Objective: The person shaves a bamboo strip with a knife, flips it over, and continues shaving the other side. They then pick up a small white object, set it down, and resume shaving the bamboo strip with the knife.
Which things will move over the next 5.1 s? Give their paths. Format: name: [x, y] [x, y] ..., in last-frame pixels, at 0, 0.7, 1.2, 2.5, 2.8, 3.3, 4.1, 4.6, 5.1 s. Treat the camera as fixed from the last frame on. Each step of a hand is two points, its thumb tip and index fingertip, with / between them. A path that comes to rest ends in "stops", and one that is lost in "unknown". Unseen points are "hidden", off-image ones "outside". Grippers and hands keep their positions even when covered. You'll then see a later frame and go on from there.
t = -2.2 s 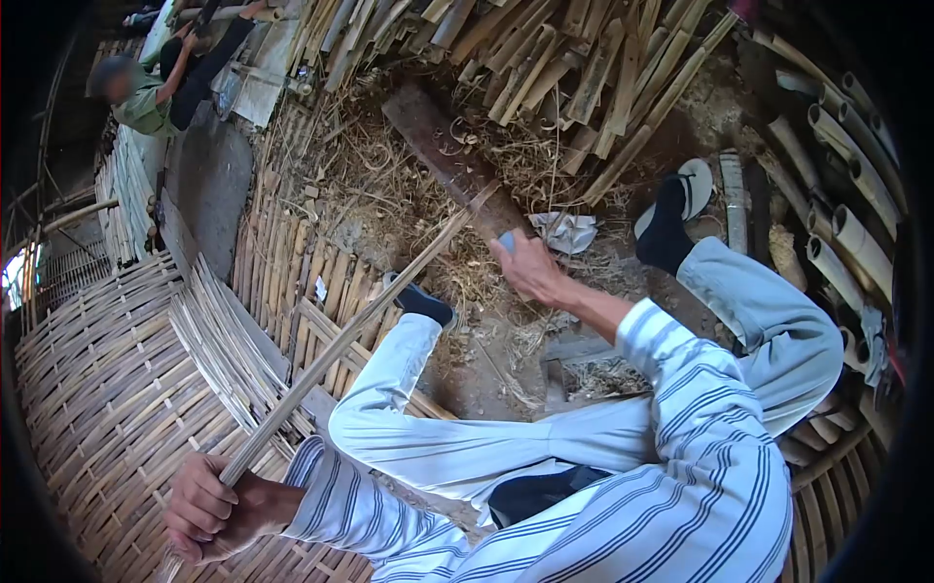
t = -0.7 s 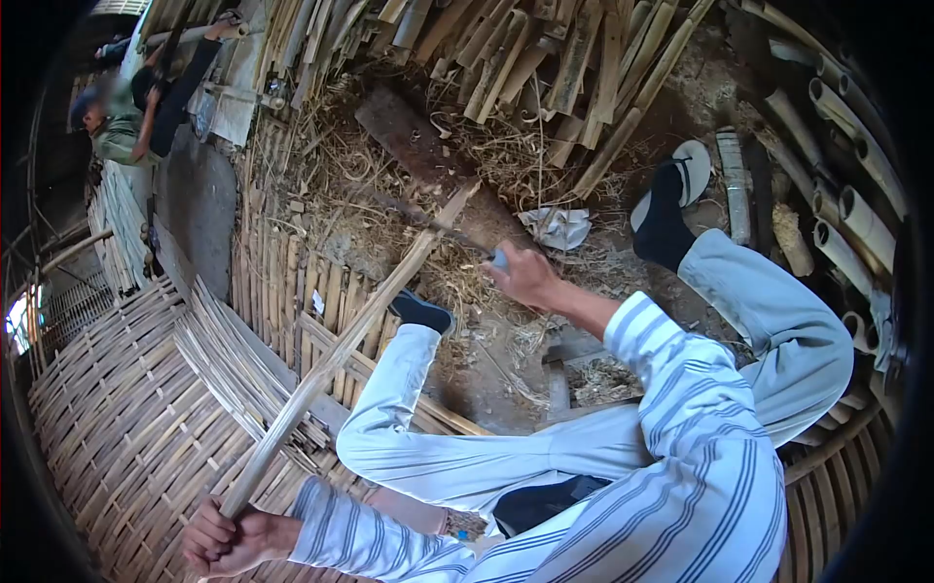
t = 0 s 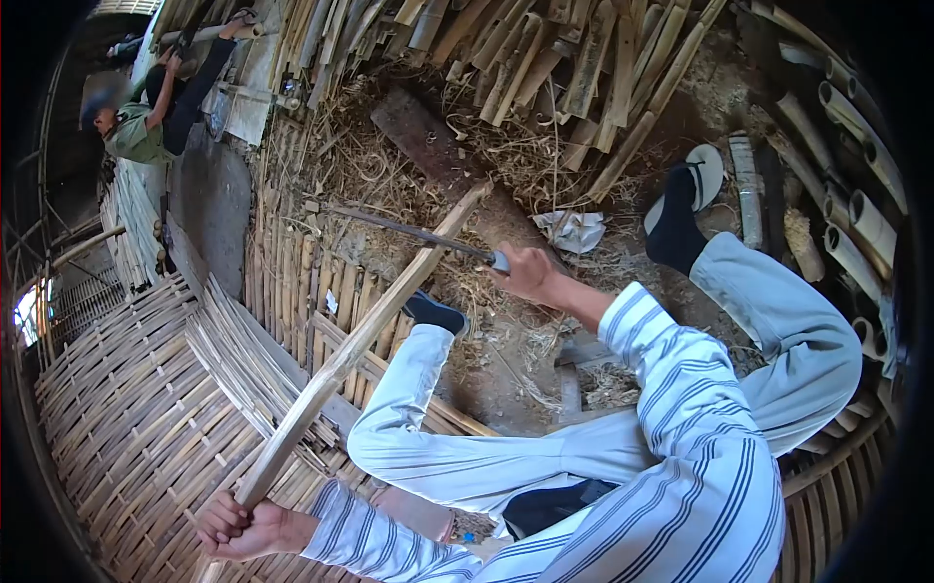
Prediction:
long knife with pale blue handle: [423, 236] [352, 297] [315, 366] [478, 233] [506, 208] [502, 230] [563, 257] [556, 239] [548, 228]
pale shaved bamboo strip: [339, 364] [333, 379] [321, 410] [318, 389] [330, 367] [313, 381] [241, 518] [246, 490] [274, 501]
left hand: [194, 528]/[228, 538] [198, 532]/[232, 549] [210, 540]/[238, 552] [196, 529]/[230, 543] [194, 524]/[223, 537] [193, 516]/[214, 525] [207, 530]/[160, 518] [167, 510]/[171, 499] [180, 545]/[230, 539]
right hand: [486, 267]/[501, 257] [444, 324]/[452, 297] [418, 391]/[430, 369] [498, 267]/[513, 265] [514, 236]/[527, 231] [521, 258]/[537, 250] [592, 306]/[593, 332] [562, 272]/[567, 303] [560, 260]/[569, 273]

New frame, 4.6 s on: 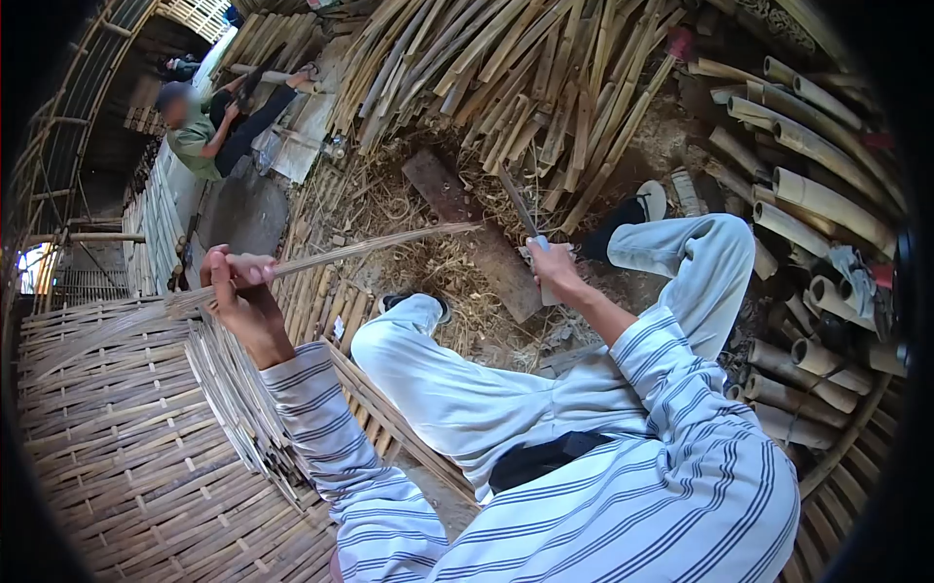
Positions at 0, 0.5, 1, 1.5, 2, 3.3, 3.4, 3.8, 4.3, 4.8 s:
long knife with pale blue handle: [524, 216] [521, 219] [482, 241] [408, 247] [443, 253] [460, 239] [426, 240] [409, 249] [426, 255] [490, 243]
pale shaved bamboo strip: [292, 267] [312, 273] [336, 287] [334, 284] [369, 268] [378, 283] [378, 276] [368, 286] [371, 288] [380, 283]
left hand: [212, 260]/[226, 251] [211, 270]/[253, 296] [242, 302]/[264, 330] [249, 307]/[262, 335] [286, 302]/[296, 331] [276, 332]/[291, 358] [273, 324]/[286, 353] [256, 332]/[271, 358] [257, 334]/[273, 362] [254, 333]/[265, 357]
right hand: [529, 238]/[535, 266] [529, 237]/[538, 256] [494, 260]/[507, 279] [450, 281]/[475, 287] [478, 275]/[499, 281] [483, 264]/[499, 274] [467, 274]/[486, 280] [451, 284]/[471, 287] [475, 280]/[490, 283] [500, 259]/[514, 261]

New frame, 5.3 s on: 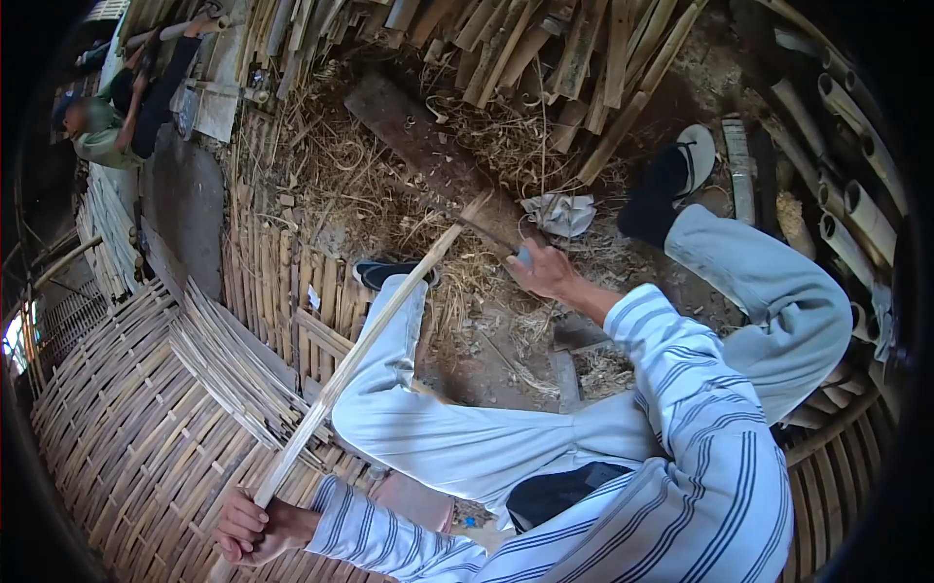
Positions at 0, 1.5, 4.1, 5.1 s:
long knife with pale blue handle: [482, 232] [547, 220] hidden [587, 280]
pale shaved bamboo strip: [343, 373] [345, 426] hidden [369, 400]
left hand: [222, 540]/[248, 546] [274, 579]/[286, 572] unknown
right hand: [514, 258]/[527, 245] [572, 246]/[588, 231] unknown

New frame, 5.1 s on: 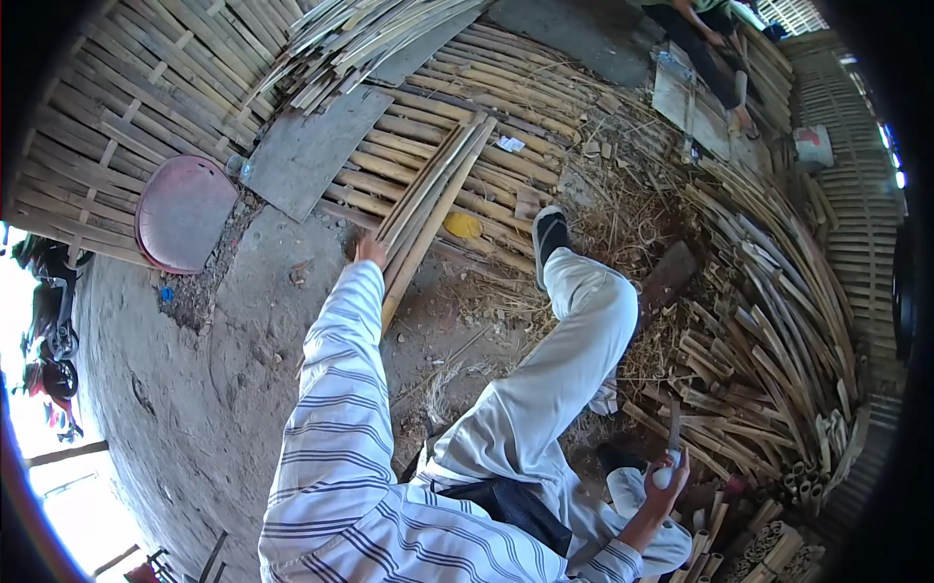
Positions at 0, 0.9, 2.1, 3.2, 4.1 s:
long knife with pale blue handle: [673, 437] [765, 476] [719, 522] stops
left hand: [380, 245]/[376, 236] [449, 186]/[427, 198] [691, 411]/[697, 390] [725, 343]/[736, 323] [728, 337]/[736, 327]
right hand: [689, 447]/[673, 451] [752, 483]/[744, 483] [727, 525]/[721, 524] [726, 530]/[720, 530] [728, 522]/[722, 520]

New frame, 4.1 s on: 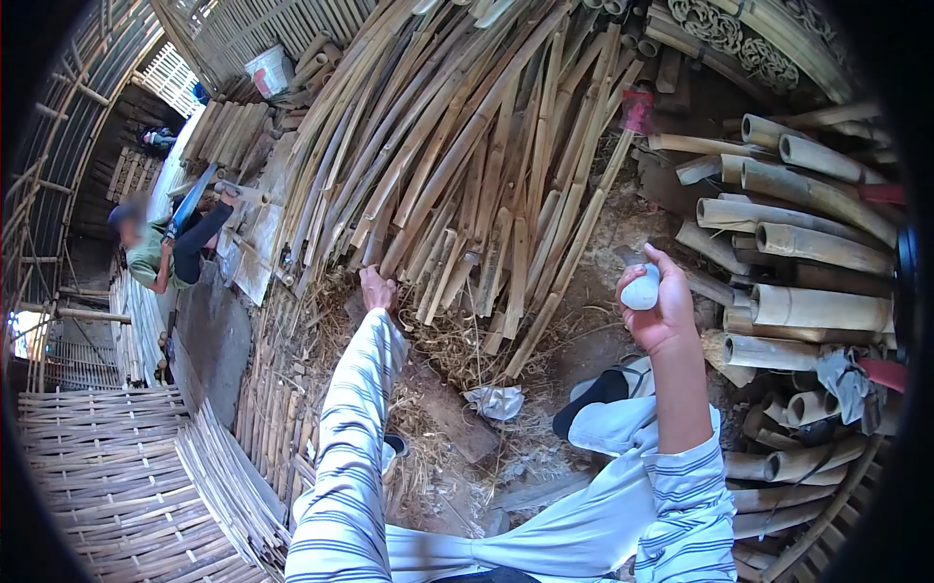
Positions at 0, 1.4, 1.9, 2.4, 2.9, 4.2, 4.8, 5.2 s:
long knife with pale blue handle: [639, 280] [643, 290] [640, 290] [638, 287] [628, 302] [369, 453] [387, 451] [453, 432]
tan bamboo strip with node: [430, 128] [426, 184] [403, 200] [273, 254] [197, 496] [238, 526] [247, 515] [253, 507]
left hand: [389, 281]/[378, 268] [371, 333]/[355, 310] [332, 336]/[327, 319] [149, 438]/[153, 410] unknown
right hand: [647, 247]/[644, 260] [652, 259]/[651, 268] [649, 257]/[650, 269] [648, 257]/[645, 264] [631, 271]/[632, 281] [406, 480]/[427, 475] [415, 476]/[438, 472] [462, 452]/[481, 452]

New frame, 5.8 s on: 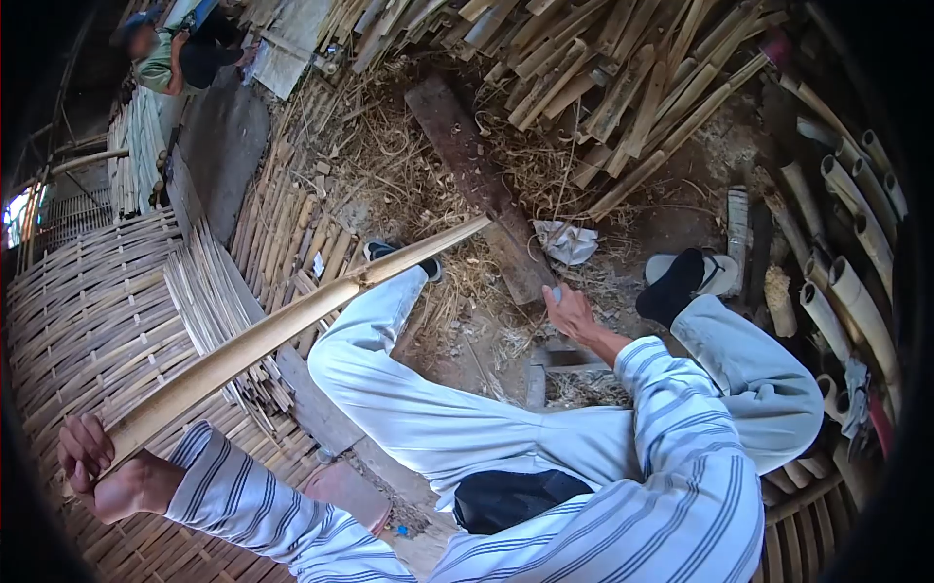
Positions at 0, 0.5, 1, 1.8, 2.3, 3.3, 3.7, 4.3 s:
long knife with pale blue handle: [534, 262] [512, 263] [510, 269] [486, 238] [507, 262] [523, 254] [520, 248] [540, 250]
left hand: [81, 469]/[87, 474] [93, 491]/[92, 492] [103, 492]/[99, 492] [91, 473]/[92, 472] [97, 478]/[96, 480] [100, 483]/[99, 488] [101, 480]/[98, 483] [98, 487]/[94, 484]
right hand: [546, 289]/[559, 292] [540, 296]/[550, 296] [535, 302]/[546, 303] [524, 280]/[536, 280] [529, 295]/[541, 298] [533, 284]/[542, 288] [537, 284]/[550, 288] [549, 274]/[560, 278]

